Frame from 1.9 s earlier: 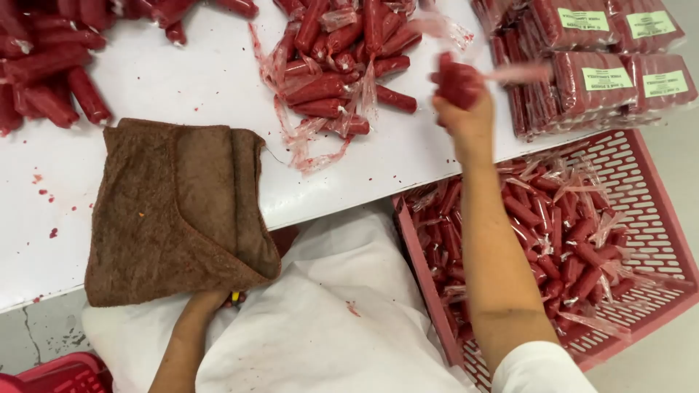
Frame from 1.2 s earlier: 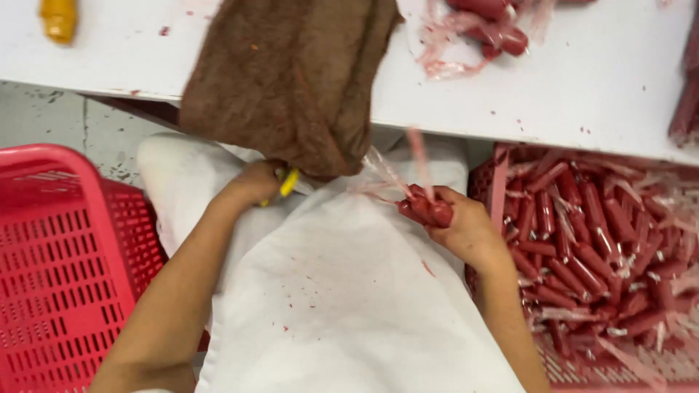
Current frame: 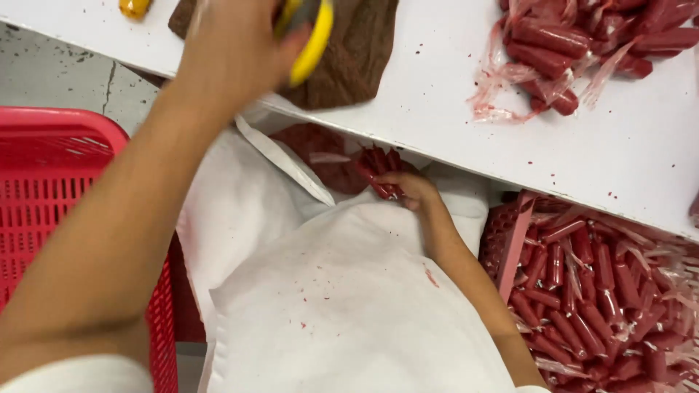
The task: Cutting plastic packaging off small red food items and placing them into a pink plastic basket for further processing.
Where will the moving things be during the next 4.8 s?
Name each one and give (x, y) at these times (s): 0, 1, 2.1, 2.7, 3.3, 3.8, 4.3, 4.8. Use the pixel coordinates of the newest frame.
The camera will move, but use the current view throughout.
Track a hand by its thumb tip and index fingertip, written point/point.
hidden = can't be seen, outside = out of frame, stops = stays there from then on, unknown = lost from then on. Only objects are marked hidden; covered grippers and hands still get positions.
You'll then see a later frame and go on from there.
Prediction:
yellow-handled scissors: hidden (307, 206) (294, 203) (293, 207) (302, 187) (321, 162) (320, 172) (318, 167)
bunch of red sausages: (381, 171) (380, 168) (365, 180) (361, 187) (370, 179) outside hidden hidden
right hand: (375, 179)/(379, 170) (375, 178)/(379, 173) (364, 201)/(361, 179) (365, 207)/(360, 191) (378, 197)/(376, 175) outside outside (667, 83)/(678, 57)

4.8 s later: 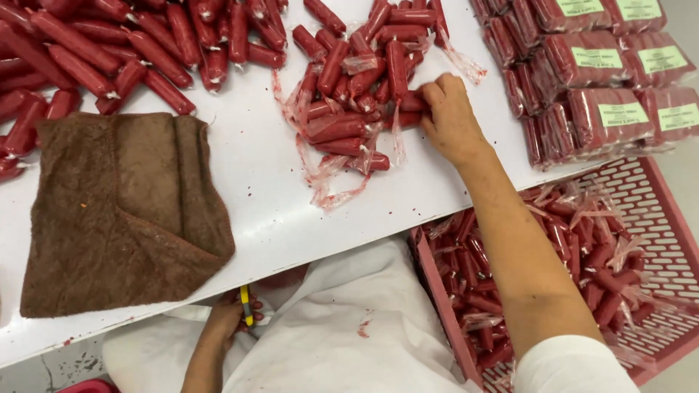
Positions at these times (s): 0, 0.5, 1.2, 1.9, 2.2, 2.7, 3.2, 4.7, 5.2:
yellow-handled scissors: (246, 305) (248, 304) (249, 302) (220, 321) (205, 383) (222, 378) (223, 368) (218, 373) (215, 371)
bunch of red sausages: (417, 100) (481, 87) (441, 111) (327, 310) (299, 267) (293, 273) (286, 278) (282, 282) (279, 283)
left hand: (246, 303)/(254, 297) (247, 302)/(255, 298) (247, 301)/(257, 296) (232, 323)/(223, 301) outside/(217, 353) (230, 392)/(235, 351) (223, 386)/(233, 345) (223, 392)/(231, 348) (221, 385)/(230, 351)
right hand: (433, 114)/(425, 98) (446, 88)/(458, 59) (445, 132)/(436, 104) (322, 324)/(323, 306) (289, 277)/(297, 270) (288, 288)/(296, 279) (282, 294)/(291, 280) (280, 300)/(285, 283) (275, 301)/(283, 286)

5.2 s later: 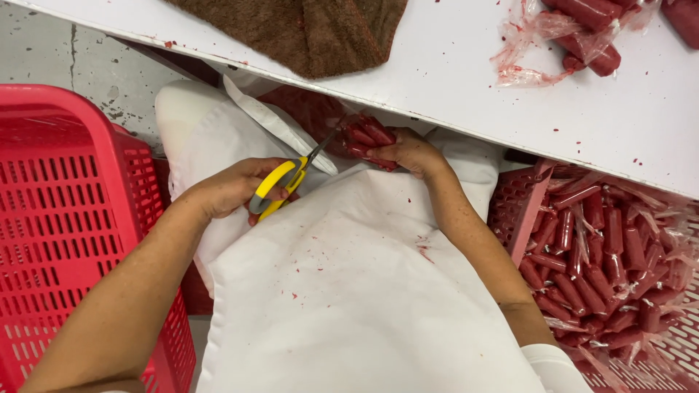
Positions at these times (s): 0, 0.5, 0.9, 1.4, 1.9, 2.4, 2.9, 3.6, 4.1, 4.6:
yellow-handled scissors: (286, 181) (289, 185) (296, 180) (282, 169) (320, 143) (311, 152) (308, 145) (300, 163) (307, 142) (291, 147)
bunch of red sausages: (368, 140) (366, 140) (365, 146) (375, 143) outside hidden hidden hidden hidden hidden
bunch of red sausages: hidden hidden hidden hidden hidden hidden (663, 22) outside (615, 70) (429, 201)
left hand: (292, 197)/(303, 173) (294, 200)/(308, 166) (301, 201)/(314, 167) (282, 184)/(295, 152) (320, 146)/(328, 141) (316, 152)/(322, 134) (313, 146)/(318, 142) (313, 137)/(319, 148) (318, 133)/(314, 132) (304, 158)/(302, 128)
right hand: (359, 154)/(366, 145) (356, 154)/(363, 146) (355, 160)/(362, 145) (373, 161)/(373, 144) (501, 7)/outside outside (644, 34)/(669, 24) outside (579, 94)/(627, 64) (420, 204)/(437, 174)

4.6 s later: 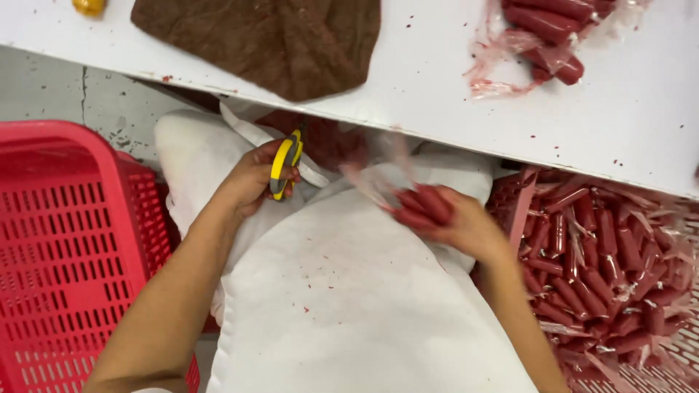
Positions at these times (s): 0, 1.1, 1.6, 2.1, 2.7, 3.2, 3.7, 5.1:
yellow-handled scissors: (287, 162) (286, 208) (291, 202) (283, 206) (290, 201) (291, 172) (291, 177) (292, 160)
bunch of red sausages: (422, 207) (366, 151) (376, 154) (377, 155) (368, 165) (392, 161) outside hidden
left hand: (300, 171)/(297, 144) (287, 227)/(302, 194) (288, 229)/(305, 186) (284, 223)/(302, 186) (289, 218)/(309, 184) (291, 185)/(294, 149) (301, 182)/(304, 155) (304, 162)/(302, 148)
right hand: (412, 210)/(428, 181) (360, 177)/(366, 148) (375, 166)/(370, 153) (375, 171)/(370, 153) (367, 191)/(364, 167) (407, 191)/(375, 137) outside outside

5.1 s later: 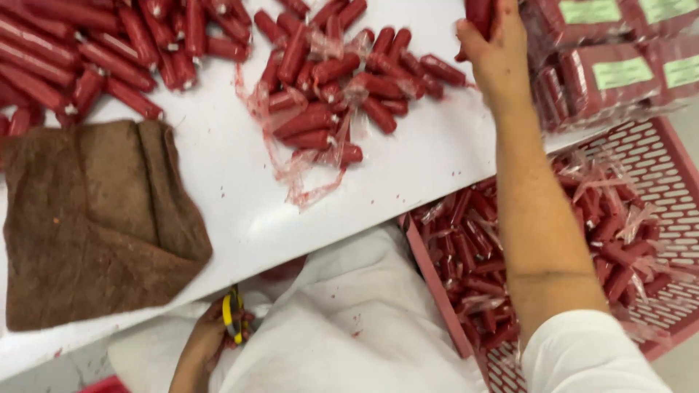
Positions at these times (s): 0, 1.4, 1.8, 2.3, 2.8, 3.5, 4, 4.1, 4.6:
yellow-handled scissors: (233, 314) (237, 312) (238, 315) (239, 311) (204, 354) (228, 369) stops
bunch of red sausages: (478, 19) (498, 56) (404, 71) (476, 137) (284, 273) stops
left hand: (242, 310)/(239, 297) (243, 310)/(242, 300) (243, 312)/(242, 301) (246, 308)/(244, 300) (219, 359)/(202, 326) (236, 377)/(244, 346) (231, 387)/(242, 349) stops
right hand: (457, 31)/(476, 13) (455, 81)/(481, 45) (398, 116)/(398, 63) (463, 154)/(459, 111) (284, 289)/(284, 264) (282, 294)/(281, 264) (278, 292)/(279, 265) stops

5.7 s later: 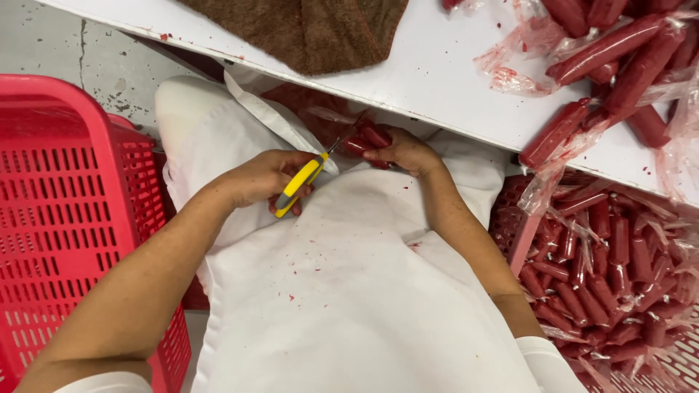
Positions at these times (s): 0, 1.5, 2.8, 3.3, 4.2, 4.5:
yellow-handled scissors: (304, 180) (296, 149) (300, 149) (304, 152) (295, 145) (272, 167)
bunch of red sausages: hidden outside (554, 140) outside (636, 207) (401, 171)
left hand: (308, 193)/(322, 165) (304, 159)/(304, 149) (312, 154)/(305, 144) (314, 155)/(313, 152) (307, 144)/(305, 128) (279, 172)/(290, 147)
right hand: (359, 157)/(364, 132) outside (528, 157)/(567, 132) outside (622, 194)/(626, 179) (390, 180)/(394, 160)

